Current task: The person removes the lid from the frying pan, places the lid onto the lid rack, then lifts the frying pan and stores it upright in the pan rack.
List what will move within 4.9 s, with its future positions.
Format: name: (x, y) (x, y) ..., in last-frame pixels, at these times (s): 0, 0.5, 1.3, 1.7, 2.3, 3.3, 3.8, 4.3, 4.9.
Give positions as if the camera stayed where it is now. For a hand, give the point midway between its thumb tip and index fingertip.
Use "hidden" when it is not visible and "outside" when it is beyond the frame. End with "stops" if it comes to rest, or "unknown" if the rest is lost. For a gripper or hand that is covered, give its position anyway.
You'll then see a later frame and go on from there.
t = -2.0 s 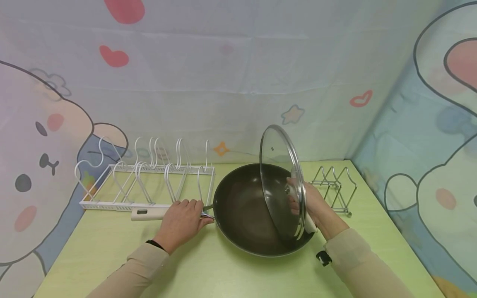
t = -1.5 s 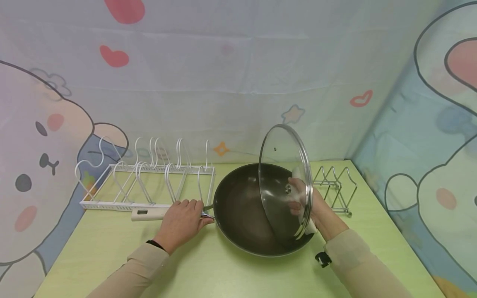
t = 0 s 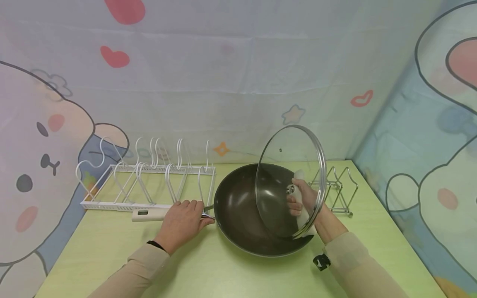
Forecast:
glass lid with cream handle: (291, 183) (292, 183) (289, 188) (288, 190) (290, 190) (299, 183) (304, 180) (310, 178) (313, 177)
right hand: (287, 185) (287, 184) (284, 189) (283, 190) (283, 190) (288, 180) (292, 177) (297, 176) (301, 175)

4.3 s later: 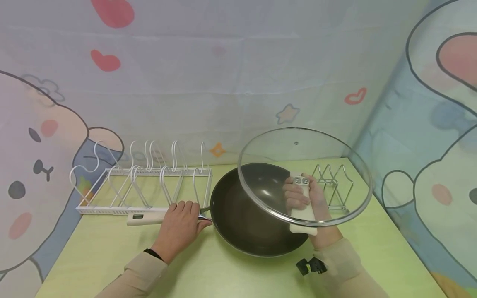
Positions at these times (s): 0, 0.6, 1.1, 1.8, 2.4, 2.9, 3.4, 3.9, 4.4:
glass lid with cream handle: (305, 177) (308, 176) (317, 176) (329, 174) (350, 173) (361, 172) (375, 173) (391, 175) (402, 176)
left hand: (202, 214) (209, 210) (234, 209) (255, 204) (274, 198) (276, 199) (283, 201) (296, 207) (305, 207)
right hand: (292, 175) (296, 174) (305, 174) (314, 173) (332, 172) (340, 171) (351, 172) (363, 174) (374, 176)

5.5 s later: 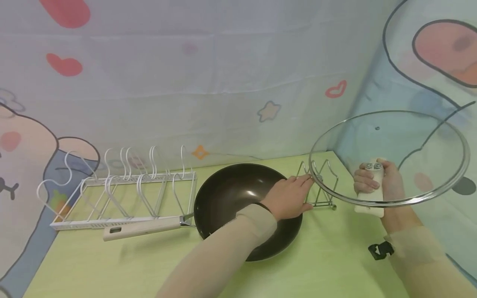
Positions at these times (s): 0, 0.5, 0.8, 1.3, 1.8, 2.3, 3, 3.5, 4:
glass lid with cream handle: (386, 159) (385, 155) (383, 152) (377, 147) (363, 142) (356, 142) (344, 142) (335, 147) (329, 152)
right hand: (360, 161) (360, 159) (358, 156) (355, 152) (345, 149) (339, 149) (334, 150) (328, 150) (324, 154)

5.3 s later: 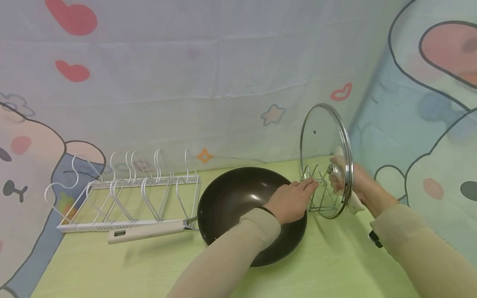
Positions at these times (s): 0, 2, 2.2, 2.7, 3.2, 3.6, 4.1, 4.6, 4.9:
left hand: (306, 187) (308, 190) (309, 192) (306, 192) (288, 190) (274, 196) (260, 200) (249, 203) (238, 207)
right hand: (323, 164) (346, 144) (349, 135) (345, 121) (323, 132) (308, 144) (292, 163) (280, 188) (276, 200)

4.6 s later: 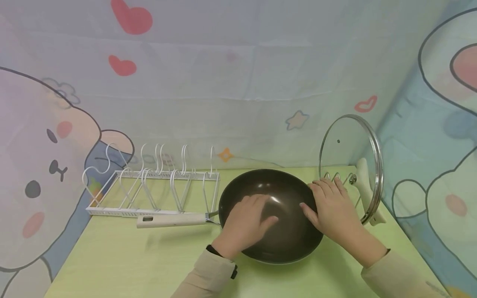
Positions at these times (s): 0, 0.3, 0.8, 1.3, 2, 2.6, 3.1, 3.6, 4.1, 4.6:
dark frying pan with cream handle: (271, 216) (271, 216) (271, 216) (271, 216) (271, 216) (271, 215) (271, 213) (272, 204) stops
left hand: (269, 204) (258, 206) (228, 209) (211, 213) (189, 217) (187, 222) (188, 222) (195, 225) (196, 226) (199, 230)
right hand: (300, 192) (295, 204) (278, 223) (263, 244) (263, 258) (265, 258) (266, 254) (277, 242) (281, 239) (284, 235)

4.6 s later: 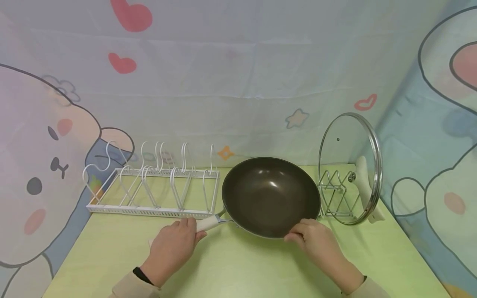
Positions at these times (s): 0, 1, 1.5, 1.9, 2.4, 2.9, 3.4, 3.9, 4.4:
dark frying pan with cream handle: (271, 199) (267, 195) (264, 194) (261, 193) (260, 193) (261, 191) (260, 190) stops
left hand: (199, 228) (210, 245) (216, 249) (222, 255) (233, 255) (245, 256) (259, 255) (267, 253) (270, 248)
right hand: (283, 233) (289, 221) (295, 214) (293, 212) (294, 210) (296, 204) (297, 196) (297, 192) (298, 190)

